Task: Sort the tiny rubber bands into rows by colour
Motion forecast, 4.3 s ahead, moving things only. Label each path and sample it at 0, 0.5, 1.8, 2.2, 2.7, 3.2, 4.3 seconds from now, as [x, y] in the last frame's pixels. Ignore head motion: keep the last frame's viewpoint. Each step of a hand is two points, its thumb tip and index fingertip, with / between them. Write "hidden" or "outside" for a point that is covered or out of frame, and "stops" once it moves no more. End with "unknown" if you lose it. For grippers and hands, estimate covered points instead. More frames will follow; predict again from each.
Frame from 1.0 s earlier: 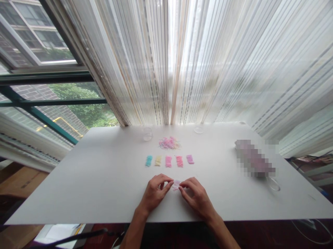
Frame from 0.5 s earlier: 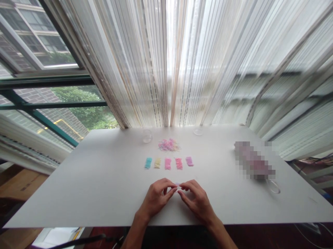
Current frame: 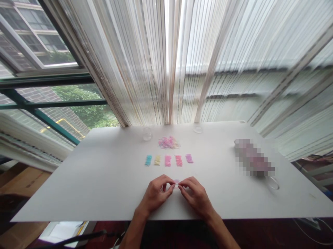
tiny teal rubber band: [175, 184] [145, 162] [147, 157] [147, 158] [147, 160] [147, 160] hidden
left hand: [173, 186]/[175, 186] [143, 163]/[143, 165] [146, 160]/[145, 159] [145, 161]/[145, 160] [146, 163]/[146, 161] [145, 162]/[144, 161] [164, 182]/[167, 176]

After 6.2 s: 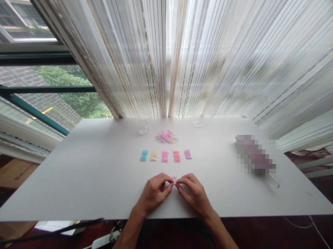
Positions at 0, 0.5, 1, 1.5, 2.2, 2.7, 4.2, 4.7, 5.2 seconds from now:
left hand: [172, 184]/[173, 185] [171, 184]/[173, 185] [171, 184]/[173, 184] [170, 186]/[173, 185] [170, 186]/[173, 184] [170, 187]/[173, 186] [169, 176]/[171, 175] [175, 183]/[176, 183] [177, 185]/[178, 181]
right hand: [179, 184]/[176, 184] [179, 184]/[176, 181] [179, 184]/[176, 180] [180, 184]/[177, 184] [179, 186]/[175, 181] [179, 186]/[176, 186] [182, 184]/[180, 174] [183, 183]/[181, 184] [183, 184]/[181, 184]

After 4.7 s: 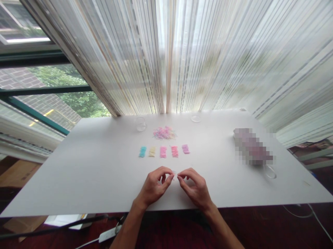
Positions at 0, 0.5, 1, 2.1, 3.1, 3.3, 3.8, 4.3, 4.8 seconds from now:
tiny pink rubber band: [175, 174] [177, 175] [174, 171] [175, 173] [161, 158] [160, 156] [160, 155] [168, 160] [163, 158]
left hand: [172, 176]/[174, 176] [175, 178]/[175, 174] [169, 172]/[170, 171] [173, 174]/[174, 175] [160, 159]/[160, 160] [157, 156]/[158, 158] [158, 156]/[158, 159] [165, 161]/[166, 162] [160, 158]/[161, 158]

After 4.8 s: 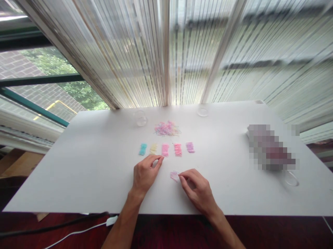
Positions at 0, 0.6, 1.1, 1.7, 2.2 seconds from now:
left hand: [162, 158]/[162, 157] [160, 153]/[161, 154] [160, 156]/[160, 155] [160, 158]/[161, 157] [170, 168]/[172, 164]
right hand: [182, 177]/[179, 179] [183, 177]/[179, 179] [183, 177]/[179, 179] [182, 177]/[179, 179] [182, 176]/[181, 170]

